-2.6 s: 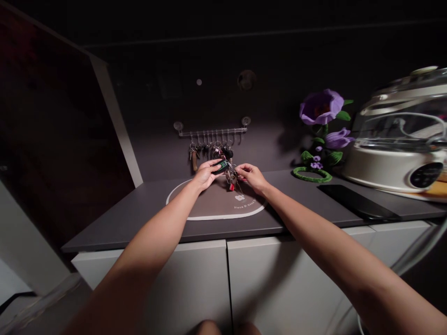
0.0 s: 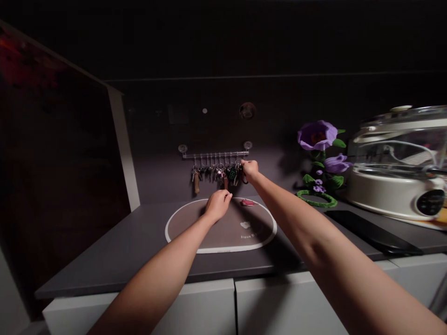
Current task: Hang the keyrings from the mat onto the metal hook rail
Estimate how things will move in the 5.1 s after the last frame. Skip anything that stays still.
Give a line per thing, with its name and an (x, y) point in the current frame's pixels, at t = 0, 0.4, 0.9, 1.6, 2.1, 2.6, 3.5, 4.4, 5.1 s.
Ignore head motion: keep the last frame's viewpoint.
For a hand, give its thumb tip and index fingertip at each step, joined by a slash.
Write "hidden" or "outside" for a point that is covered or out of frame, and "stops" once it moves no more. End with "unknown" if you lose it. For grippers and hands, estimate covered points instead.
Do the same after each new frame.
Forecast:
keyring with red tag: (247, 202) (247, 202) (247, 202) (247, 202) (247, 202) (243, 205) (233, 211) (240, 198) (250, 170)
left hand: (231, 194)/(231, 198) (230, 194)/(231, 198) (230, 196)/(232, 200) (233, 202)/(235, 203) (232, 203)/(234, 205) (233, 204)/(234, 205) (233, 200)/(235, 202) (236, 192)/(235, 191) (233, 198)/(234, 201)

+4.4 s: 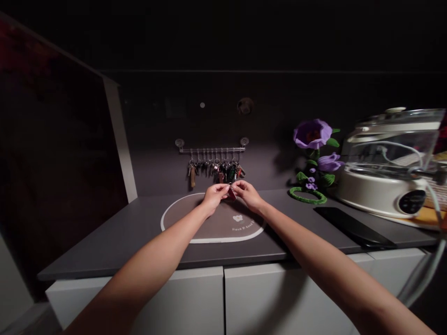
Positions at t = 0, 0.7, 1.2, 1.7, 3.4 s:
keyring with red tag: (231, 193) (244, 166) (244, 166) (244, 167) (233, 168)
left hand: (230, 187)/(230, 186) (228, 192)/(229, 195) (227, 192)/(228, 195) (228, 188)/(220, 177) (201, 161)/(201, 165)
right hand: (232, 186)/(234, 188) (243, 159)/(244, 160) (244, 163)/(243, 162) (244, 173)/(248, 166) (238, 160)/(238, 161)

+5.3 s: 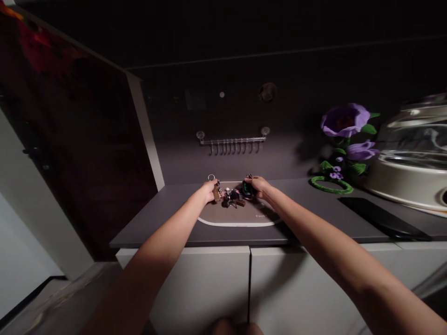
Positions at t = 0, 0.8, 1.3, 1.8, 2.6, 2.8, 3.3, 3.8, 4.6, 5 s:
keyring with black and green fob: (248, 190) (259, 192) stops
keyring with long tan fob: (217, 193) (199, 202) hidden hidden hidden hidden hidden (211, 192) stops
left hand: (217, 181)/(218, 182) (217, 178)/(215, 182) (205, 181)/(205, 203) (218, 182)/(214, 194) (216, 193)/(221, 193) (215, 195)/(223, 193) (215, 191)/(219, 191) (212, 184)/(214, 183) stops
right hand: (242, 175)/(243, 177) (236, 188)/(235, 191) (250, 180)/(252, 203) (241, 179)/(240, 200) (222, 189)/(222, 190) (222, 189)/(222, 191) (221, 188)/(221, 188) (216, 189)/(215, 187) (220, 181)/(219, 183) (220, 179)/(220, 180)

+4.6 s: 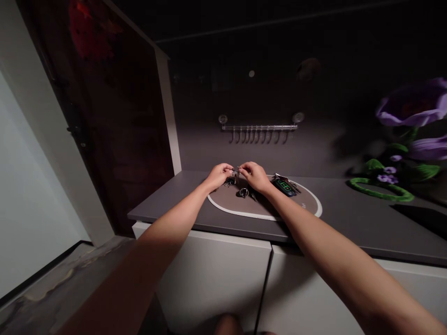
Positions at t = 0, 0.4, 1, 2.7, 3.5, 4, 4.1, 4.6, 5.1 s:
keyring with long tan fob: (231, 179) (230, 180) (228, 179) (232, 152) stops
left hand: (231, 172)/(234, 170) (235, 172)/(237, 168) (236, 163)/(236, 165) (221, 166)/(225, 169) (230, 178)/(234, 178) (230, 177)/(231, 179) (230, 175)/(231, 177) (229, 169)/(231, 172) (229, 167)/(230, 169)
right hand: (240, 170)/(239, 171) (241, 167)/(241, 168) (238, 166)/(239, 168) (237, 147)/(237, 147) (239, 180)/(238, 181) (238, 181)/(236, 181) (238, 181)/(236, 181) (234, 175)/(235, 174) (234, 171)/(234, 172)

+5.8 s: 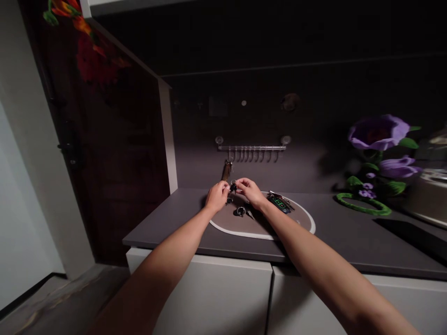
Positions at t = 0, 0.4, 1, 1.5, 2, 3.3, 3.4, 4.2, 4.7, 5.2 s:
small keyring with black key: (233, 187) (240, 169) (235, 162) stops
left hand: (228, 187)/(229, 187) (226, 188)/(228, 190) (225, 188)/(228, 191) (223, 187)/(226, 190) (223, 187)/(225, 190) (227, 202)/(231, 200) (228, 201)/(231, 200) (229, 192)/(230, 193) (231, 192)/(232, 193) (234, 193)/(233, 189)
right hand: (235, 182)/(237, 184) (240, 163)/(242, 166) (238, 156)/(236, 158) (236, 159)/(235, 161) (238, 164)/(238, 166) (236, 199)/(234, 200) (236, 200)/(234, 200) (232, 193)/(231, 193) (232, 192)/(232, 193) (234, 188)/(235, 189)

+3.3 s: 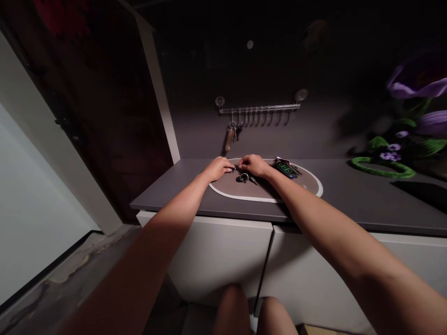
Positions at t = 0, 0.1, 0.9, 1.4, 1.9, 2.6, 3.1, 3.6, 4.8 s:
small keyring with black key: (236, 167) (236, 168) (234, 165) (235, 165) (237, 161) (242, 150) (248, 126) (246, 126) (245, 129)
left hand: (232, 170)/(235, 168) (233, 169)/(236, 168) (233, 160)/(234, 161) (235, 159)/(236, 160) (238, 159)/(238, 156) (231, 161)/(233, 164) (231, 162)/(233, 165) (231, 162)/(233, 165) (227, 160)/(230, 162)
right hand: (240, 167)/(239, 167) (241, 167)/(239, 167) (236, 160)/(236, 161) (236, 159)/(236, 160) (238, 154)/(239, 156) (243, 144)/(245, 147) (250, 122)/(251, 124) (251, 121)/(250, 123) unknown

